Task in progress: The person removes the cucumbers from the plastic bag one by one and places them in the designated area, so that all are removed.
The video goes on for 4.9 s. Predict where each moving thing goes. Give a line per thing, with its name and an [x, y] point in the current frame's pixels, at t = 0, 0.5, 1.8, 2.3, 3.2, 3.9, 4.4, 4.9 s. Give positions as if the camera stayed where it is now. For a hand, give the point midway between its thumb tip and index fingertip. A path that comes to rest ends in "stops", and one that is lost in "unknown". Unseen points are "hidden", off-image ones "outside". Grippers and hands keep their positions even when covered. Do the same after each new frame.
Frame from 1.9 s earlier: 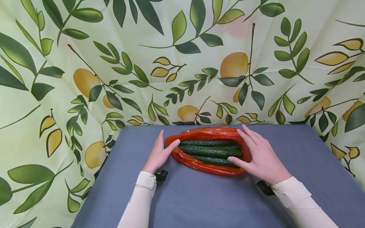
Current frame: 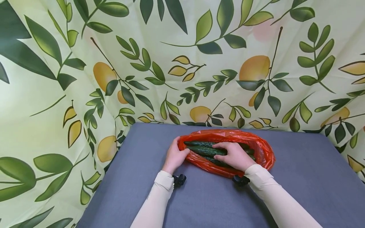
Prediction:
green cucumber: [219, 153] [219, 152] [226, 151] [231, 170] [225, 191] [223, 198] stops
right hand: [215, 152] [215, 152] [220, 151] [226, 171] [217, 191] [215, 173] [220, 145] [218, 146]

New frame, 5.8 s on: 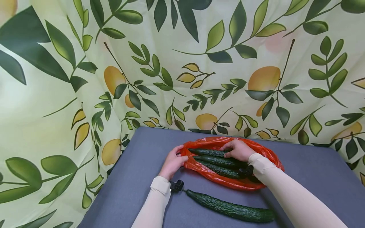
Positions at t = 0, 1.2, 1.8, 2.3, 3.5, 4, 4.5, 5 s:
green cucumber: [221, 154] [225, 160] [228, 178] [230, 191] [231, 196] stops
right hand: [224, 155] [227, 160] [235, 181] [236, 196] [230, 184] [231, 158] [228, 159] [227, 161]

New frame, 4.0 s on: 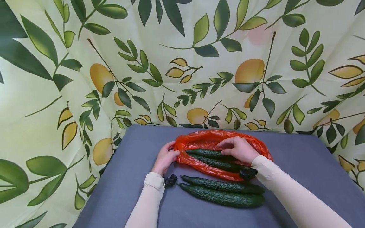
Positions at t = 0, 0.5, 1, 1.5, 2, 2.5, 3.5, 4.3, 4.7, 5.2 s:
green cucumber: [217, 155] [217, 155] [216, 154] [217, 154] [218, 152] [217, 150] [215, 158] [224, 182] [223, 184] [222, 187]
right hand: [222, 150] [219, 152] [218, 153] [218, 154] [220, 153] [219, 151] [215, 157] [225, 185] [224, 188] [224, 191]

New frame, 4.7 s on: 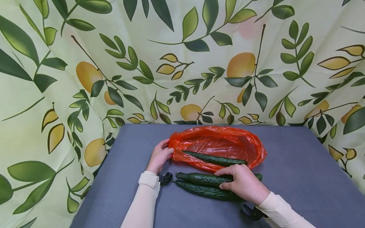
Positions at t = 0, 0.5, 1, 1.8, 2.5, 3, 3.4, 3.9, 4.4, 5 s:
green cucumber: [215, 160] [215, 160] [215, 160] [213, 161] [212, 160] [212, 160] [211, 158] [210, 155] [210, 152] [209, 147]
right hand: [218, 184] [219, 187] [216, 177] [207, 154] [206, 160] [207, 159] [207, 157] [209, 155] [209, 153] [209, 148]

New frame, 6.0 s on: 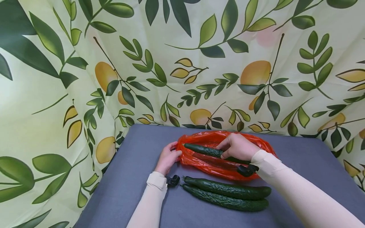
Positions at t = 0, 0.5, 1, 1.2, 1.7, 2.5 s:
green cucumber: [220, 154] [223, 162] [218, 161] [216, 165] [220, 189] [234, 215]
right hand: [220, 155] [225, 164] [218, 162] [215, 166] [222, 194] [231, 220]

